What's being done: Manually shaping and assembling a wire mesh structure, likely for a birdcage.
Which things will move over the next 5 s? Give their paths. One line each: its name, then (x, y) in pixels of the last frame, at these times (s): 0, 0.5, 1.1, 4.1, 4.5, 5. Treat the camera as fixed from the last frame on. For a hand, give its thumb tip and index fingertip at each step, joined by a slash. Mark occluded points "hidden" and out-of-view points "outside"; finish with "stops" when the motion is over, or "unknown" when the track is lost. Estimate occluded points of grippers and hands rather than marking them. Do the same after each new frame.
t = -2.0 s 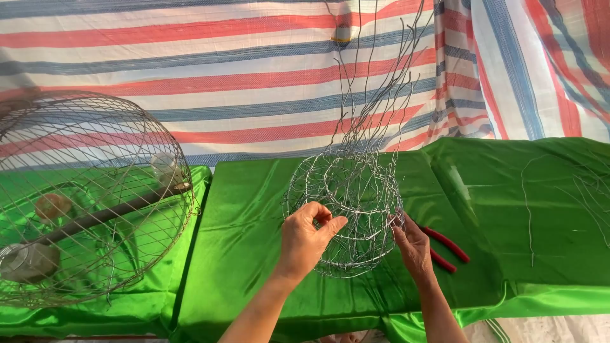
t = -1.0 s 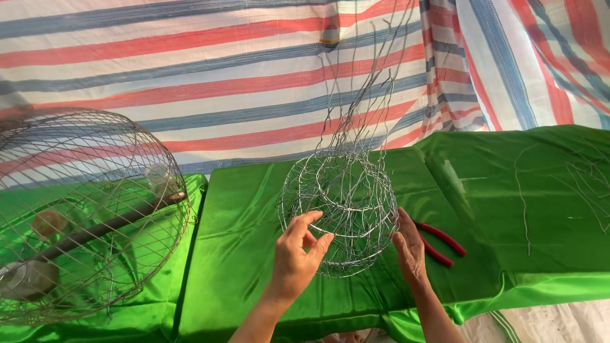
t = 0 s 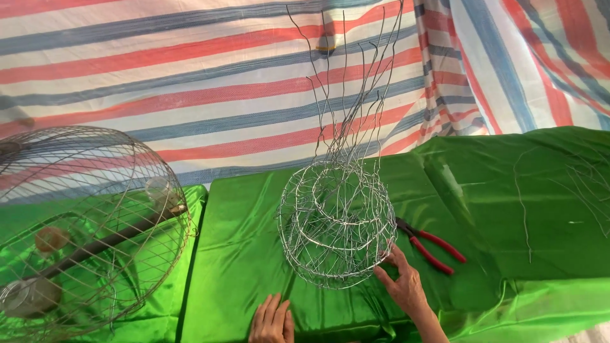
right hand: (376, 269)/(390, 242) (376, 271)/(389, 242) (381, 271)/(391, 239) (388, 258)/(393, 242) (396, 225)/(397, 185) (324, 200)/(337, 148)

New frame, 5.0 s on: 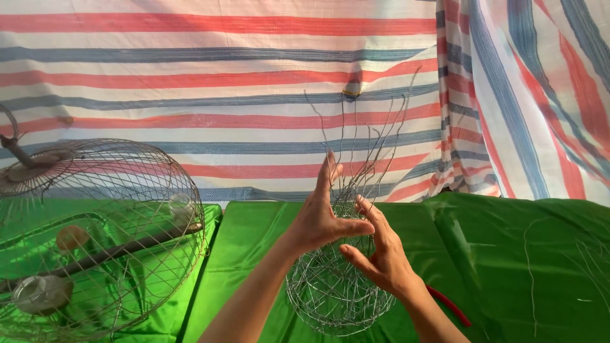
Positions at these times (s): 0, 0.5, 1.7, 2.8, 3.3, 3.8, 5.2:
silver wire cage frame: (341, 259) (344, 262) (342, 260) (344, 258) (344, 258) (336, 260) (304, 282)
left hand: (369, 231)/(329, 153) (369, 195)/(359, 173) (369, 184)/(360, 207) (346, 236)/(335, 176) (291, 310)/(261, 273) (307, 326)/(269, 284) (248, 329)/(252, 290)
right hand: (343, 248)/(361, 199) (343, 247)/(347, 211) (363, 145)/(347, 156) (405, 266)/(417, 229) (405, 285)/(405, 260) (385, 303)/(388, 269) outside/(364, 338)

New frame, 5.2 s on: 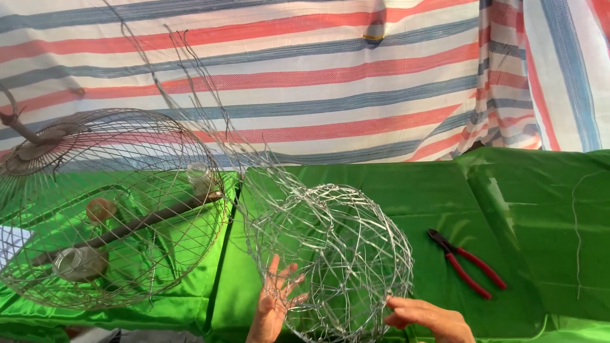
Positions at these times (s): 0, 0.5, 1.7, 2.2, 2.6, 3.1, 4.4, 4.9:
silver wire cage frame: (329, 252) (329, 263) (374, 242) (398, 252) (404, 267) (422, 279) (376, 238) (351, 229)
left hand: (274, 296)/(276, 256) (271, 294)/(278, 250) (306, 298)/(291, 250) outside/(331, 304) (344, 329)/(329, 268) outside/(369, 335) (302, 285)/(282, 242) (289, 268)/(271, 237)
right hand: outside/(395, 309) (405, 320)/(401, 274) (438, 247)/(429, 231) (428, 231)/(411, 231) (417, 237)/(397, 235) (412, 233)/(384, 236) (406, 231)/(391, 230) (399, 237)/(368, 225)

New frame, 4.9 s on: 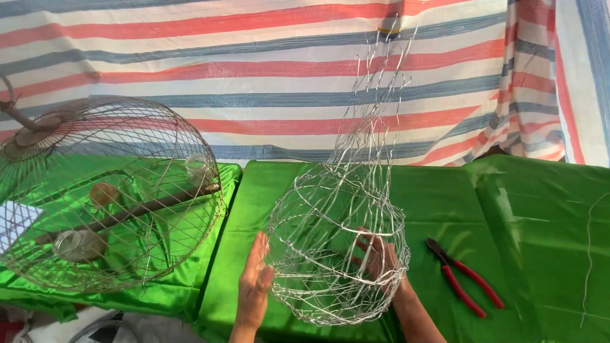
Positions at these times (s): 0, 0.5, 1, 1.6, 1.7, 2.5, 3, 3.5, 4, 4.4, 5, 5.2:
silver wire cage frame: (340, 233) (326, 235) (327, 231) (331, 229) (327, 230) (314, 231) (322, 236) (321, 237) (323, 237) (323, 239) (319, 243) (320, 245)
left hand: (270, 269)/(259, 234) (249, 263)/(249, 237) (249, 253)/(260, 237) (315, 283)/(297, 240) (332, 280)/(312, 238) (298, 272)/(297, 245) (300, 238)/(288, 228) (291, 242)/(306, 218) (303, 238)/(305, 238) (296, 242)/(306, 231) (303, 249)/(302, 249) (307, 252)/(304, 247)
right hand: (392, 244)/(363, 229) (383, 263)/(361, 234) (386, 248)/(369, 239) (386, 258)/(379, 241) (376, 266)/(375, 242) (328, 261)/(332, 251) (335, 270)/(339, 269) (332, 276)/(340, 275) (330, 284)/(340, 282) (324, 289)/(337, 285) (317, 298)/(331, 294) (316, 299)/(329, 296)

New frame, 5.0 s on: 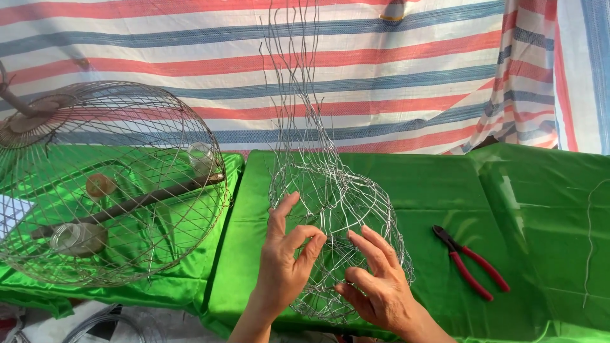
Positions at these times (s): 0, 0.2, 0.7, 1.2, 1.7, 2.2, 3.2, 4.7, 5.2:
silver wire cage frame: (338, 232) (339, 233) (340, 230) (327, 224) (318, 233) (333, 216) (334, 217) (331, 213) (330, 214)
left hand: (323, 238)/(322, 238) (327, 240)/(324, 236) (311, 279)/(283, 235) (292, 269)/(272, 229) (244, 264)/(244, 233) (248, 236)/(266, 204) (293, 271)/(266, 245) (312, 274)/(276, 236) (312, 275)/(278, 237)
right hand: (338, 286)/(351, 282) (337, 287)/(349, 284) (339, 283)/(349, 250) (367, 255)/(379, 221) (368, 265)/(368, 232) (370, 271)/(377, 237) (388, 241)/(386, 226) (371, 232)/(382, 221) (378, 233)/(380, 221)

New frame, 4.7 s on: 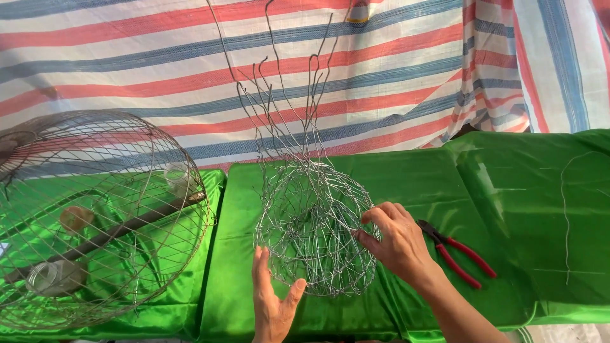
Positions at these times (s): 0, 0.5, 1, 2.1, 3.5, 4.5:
left hand: (302, 283)/(262, 249) (302, 284)/(264, 249) (304, 284)/(265, 250) (295, 268)/(256, 248) (295, 276)/(259, 249) (295, 284)/(261, 250)
right hand: (356, 234)/(366, 221) (363, 234)/(364, 222) (364, 232)/(366, 218) (389, 226)/(379, 209) (379, 186)/(360, 188) (364, 229)/(358, 213)

